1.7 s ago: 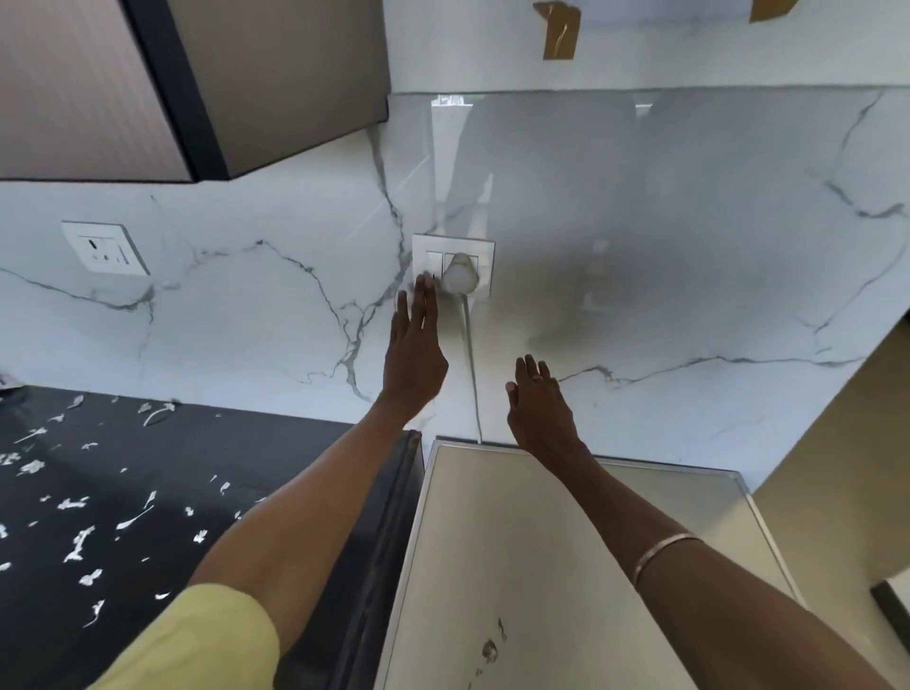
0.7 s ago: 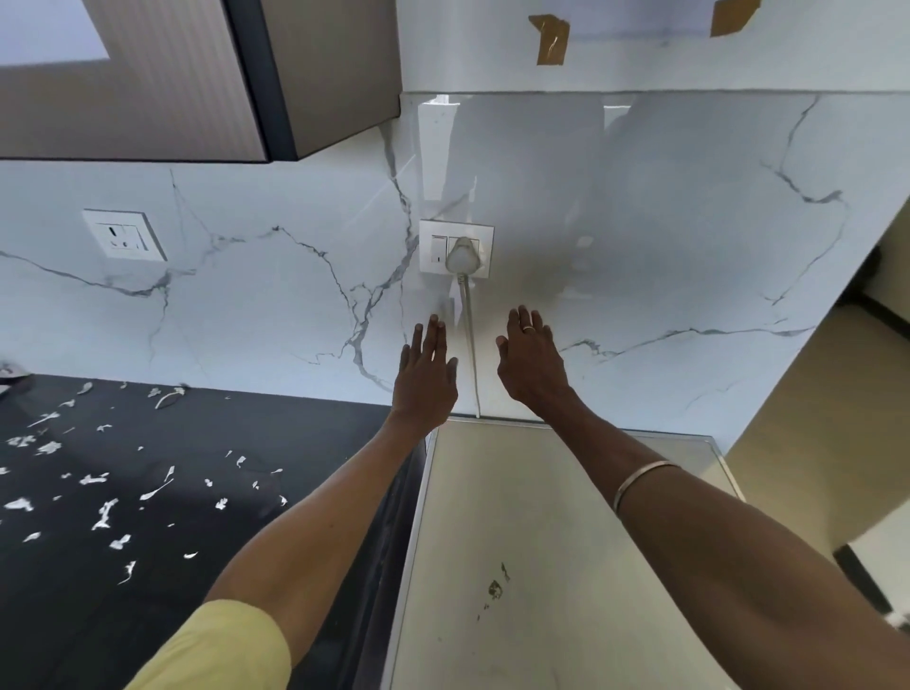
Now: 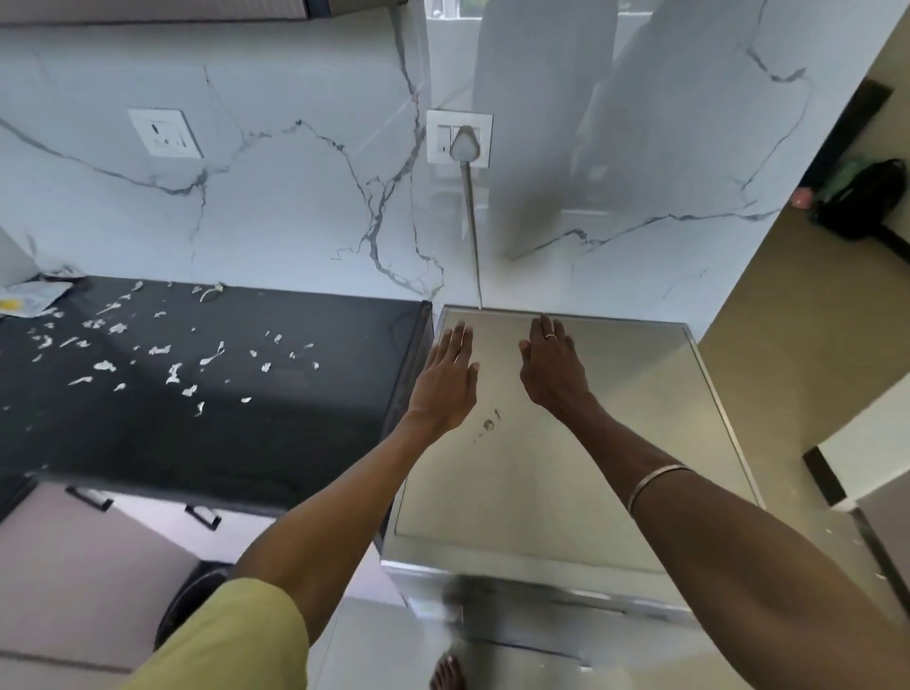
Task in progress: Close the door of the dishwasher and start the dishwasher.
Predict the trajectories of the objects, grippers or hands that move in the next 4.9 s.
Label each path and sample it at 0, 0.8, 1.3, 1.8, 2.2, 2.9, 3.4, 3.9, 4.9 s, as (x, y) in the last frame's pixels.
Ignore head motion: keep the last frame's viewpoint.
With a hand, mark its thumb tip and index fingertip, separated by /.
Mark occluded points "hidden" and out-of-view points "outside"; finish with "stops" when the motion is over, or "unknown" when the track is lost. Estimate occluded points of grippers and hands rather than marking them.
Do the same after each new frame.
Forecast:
left hand: (474, 363)/(464, 328) (409, 629)/(416, 550) (422, 584)/(420, 547) (418, 578)/(419, 548) (418, 575)/(419, 549) (423, 584)/(420, 549) (424, 589)/(420, 550) (424, 607)/(422, 559) outside/(318, 688)
right hand: (529, 343)/(542, 321) (526, 578)/(542, 542) (471, 613)/(510, 560) (473, 607)/(511, 561) (478, 600)/(510, 559) (516, 610)/(510, 567) (525, 624)/(510, 567) (533, 626)/(542, 575) outside

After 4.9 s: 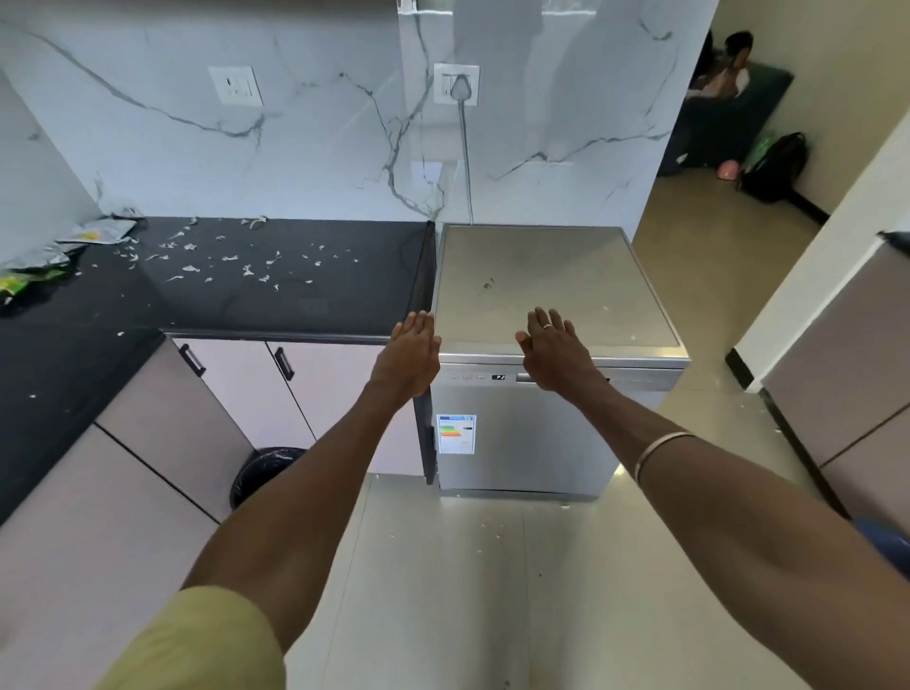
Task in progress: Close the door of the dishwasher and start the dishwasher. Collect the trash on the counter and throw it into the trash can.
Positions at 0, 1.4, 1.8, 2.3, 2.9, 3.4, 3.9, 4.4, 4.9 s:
green and black snack packet: (17, 285) (17, 285) (17, 285) (17, 285) (17, 285) (12, 284) (13, 303) (61, 253) (64, 274)
white and orange printed wrapper: (40, 258) (40, 258) (40, 258) (40, 258) (40, 258) (41, 252) (51, 246) (30, 271) (46, 288)
left hand: (433, 336)/(427, 312) (137, 297)/(115, 291) (47, 303)/(25, 297) (9, 294)/outside outside outside/(12, 287) outside outside (11, 274)/(8, 277)
right hand: (525, 336)/(535, 315) (204, 271)/(207, 256) (112, 270)/(118, 259) (78, 247)/(84, 239) (45, 241)/(51, 239) (49, 259)/(29, 245) (35, 244)/(29, 239) outside (67, 234)/(56, 233)

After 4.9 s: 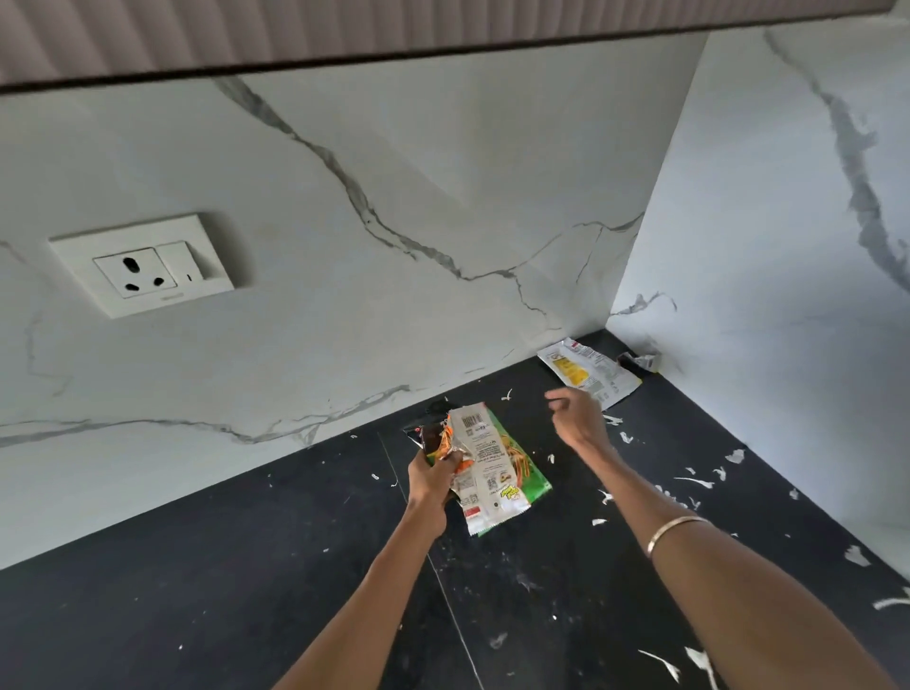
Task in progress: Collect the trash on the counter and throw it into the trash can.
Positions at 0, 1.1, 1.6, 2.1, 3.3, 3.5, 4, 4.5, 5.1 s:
green and black snack packet: (512, 464) (436, 393) (417, 458) outside outside outside outside hidden hidden
white and orange printed wrapper: (481, 467) (462, 417) (474, 520) outside outside outside hidden hidden hidden
white pouch with yellow label: (589, 373) (497, 397) (486, 474) (477, 683) outside outside outside stops
small torn wrapper piece: (643, 361) (523, 384) (516, 452) (522, 659) outside outside hidden hidden hidden
left hand: (460, 458)/(454, 452) (475, 425)/(475, 426) (457, 502)/(439, 489) outside outside outside outside outside outside
right hand: (560, 415)/(550, 397) (499, 449)/(497, 424) (493, 525)/(503, 540) outside outside outside outside outside outside

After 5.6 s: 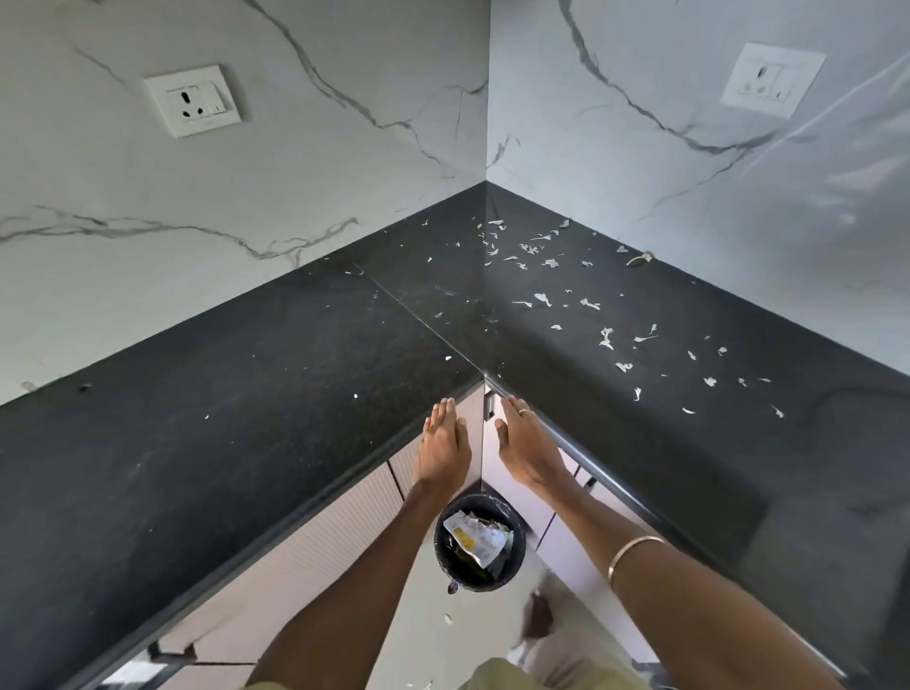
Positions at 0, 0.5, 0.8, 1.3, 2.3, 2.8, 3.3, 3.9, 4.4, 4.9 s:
bunch of white peel scraps: (583, 299) (583, 299) (583, 299) (583, 299) (583, 299) (583, 299) (583, 299) (537, 283) (554, 291) (567, 280)
left hand: (457, 420)/(447, 400) (459, 349)/(436, 334) (461, 341)/(431, 337) (479, 289)/(460, 279) (370, 246)/(346, 249) (417, 220)/(392, 224) (459, 217)/(445, 207) (510, 210)/(504, 207) (584, 229)/(585, 221) (494, 225)/(495, 227)
right hand: (501, 418)/(505, 400) (507, 338)/(509, 324) (508, 319)/(512, 306) (548, 313)/(557, 302) (526, 284)/(533, 272) (530, 274)/(539, 262) (536, 247)/(547, 238) (572, 241)/(585, 232) (610, 241)/(624, 234) (605, 247)/(619, 241)

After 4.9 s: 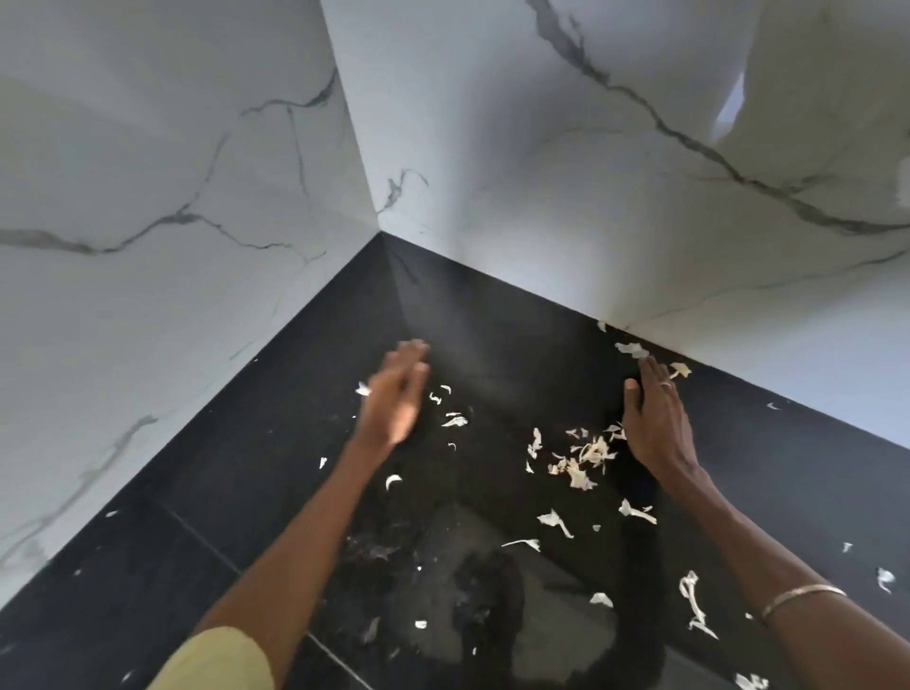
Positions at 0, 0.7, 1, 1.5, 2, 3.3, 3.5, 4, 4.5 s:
bunch of white peel scraps: (580, 461) (580, 461) (580, 461) (580, 461) (578, 461) (600, 479) (598, 482) (603, 480) (629, 497)
left hand: (425, 368)/(425, 356) (384, 361)/(372, 336) (523, 410)/(514, 374) (291, 379)/(270, 355) (493, 431)/(467, 398) (720, 433)/(723, 400) (644, 361)/(612, 327) (779, 482)/(780, 446) (704, 384)/(708, 349)
right hand: (630, 382)/(645, 357) (621, 400)/(635, 372) (626, 404)/(640, 376) (620, 407)/(632, 378) (631, 420)/(646, 392) (799, 472)/(820, 452) (840, 500)/(862, 480) (809, 448)/(835, 431) (805, 430)/(817, 405)

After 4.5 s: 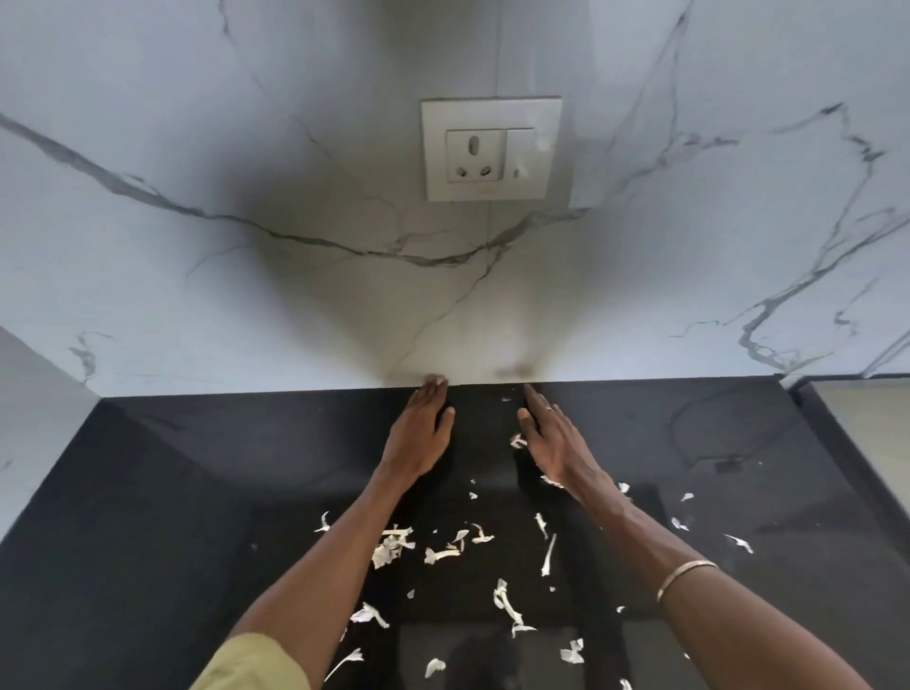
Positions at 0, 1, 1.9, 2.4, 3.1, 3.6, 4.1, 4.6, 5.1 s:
bunch of white peel scraps: (419, 546) (419, 546) (433, 568) (456, 554) (444, 563) (448, 594) (401, 576) (412, 578) (404, 651)
left hand: (449, 407)/(442, 376) (622, 461)/(613, 429) (290, 604)/(286, 571) (384, 531)/(373, 503) (378, 535)/(374, 509) (373, 536)/(375, 510) (364, 534)/(364, 510) (353, 536)/(347, 510) (259, 640)/(249, 606)
right hand: (524, 409)/(529, 383) (755, 466)/(755, 441) (615, 512)/(610, 473) (747, 517)/(741, 488) (510, 577)/(525, 528) outside/(673, 638) (428, 582)/(455, 528) (503, 461)/(517, 428) (309, 554)/(296, 526)

